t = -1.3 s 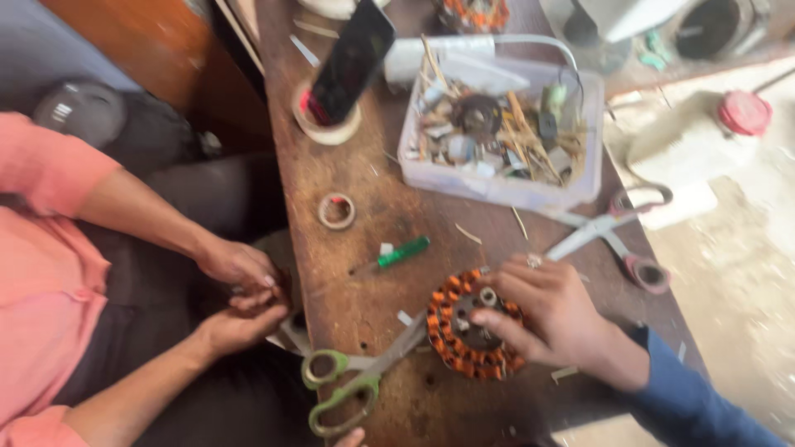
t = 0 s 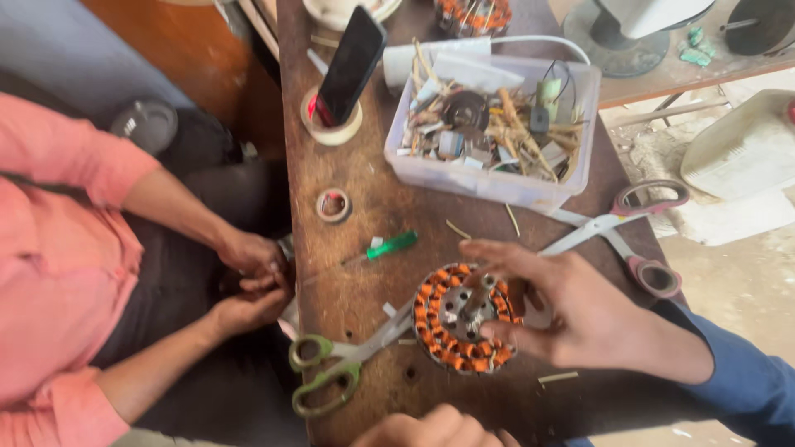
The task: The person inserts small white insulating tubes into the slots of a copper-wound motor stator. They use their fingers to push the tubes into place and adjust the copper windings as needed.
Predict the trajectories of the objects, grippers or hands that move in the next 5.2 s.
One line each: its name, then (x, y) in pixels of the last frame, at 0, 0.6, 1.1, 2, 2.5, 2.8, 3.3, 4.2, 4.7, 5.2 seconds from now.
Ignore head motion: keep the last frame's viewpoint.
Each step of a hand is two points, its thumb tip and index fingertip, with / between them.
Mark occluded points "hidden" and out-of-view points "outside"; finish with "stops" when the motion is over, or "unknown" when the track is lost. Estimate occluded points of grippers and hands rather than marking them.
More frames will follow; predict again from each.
copper-wound motor stator: (466, 318) (463, 319) (473, 326) (471, 327) (480, 309) (607, 134) (719, 19) outside outside (418, 26)
clear plastic box of scraps: (492, 127) (492, 127) (492, 127) (492, 127) (492, 127) (492, 127) (493, 132) (512, 166) (509, 174) (527, 163)
white cylindrical device with cord: (435, 60) (435, 60) (435, 60) (435, 60) (435, 60) (435, 60) (432, 68) (429, 84) (427, 103) (429, 100)
left hand: (392, 361)/(373, 359) (306, 312)/(291, 309) (297, 303)/(283, 296) (289, 301)/(278, 289) (301, 273)/(287, 257) (391, 266)/(377, 233) (522, 34)/(457, 56) (513, 76)/(450, 77) (514, 101)/(453, 88) (526, 97)/(465, 92)
right hand: (495, 341)/(470, 259) (472, 342)/(454, 295) (469, 345)/(462, 318) (474, 354)/(465, 320) (494, 323)/(492, 296) (684, 102)/(695, 104) outside outside outside outside

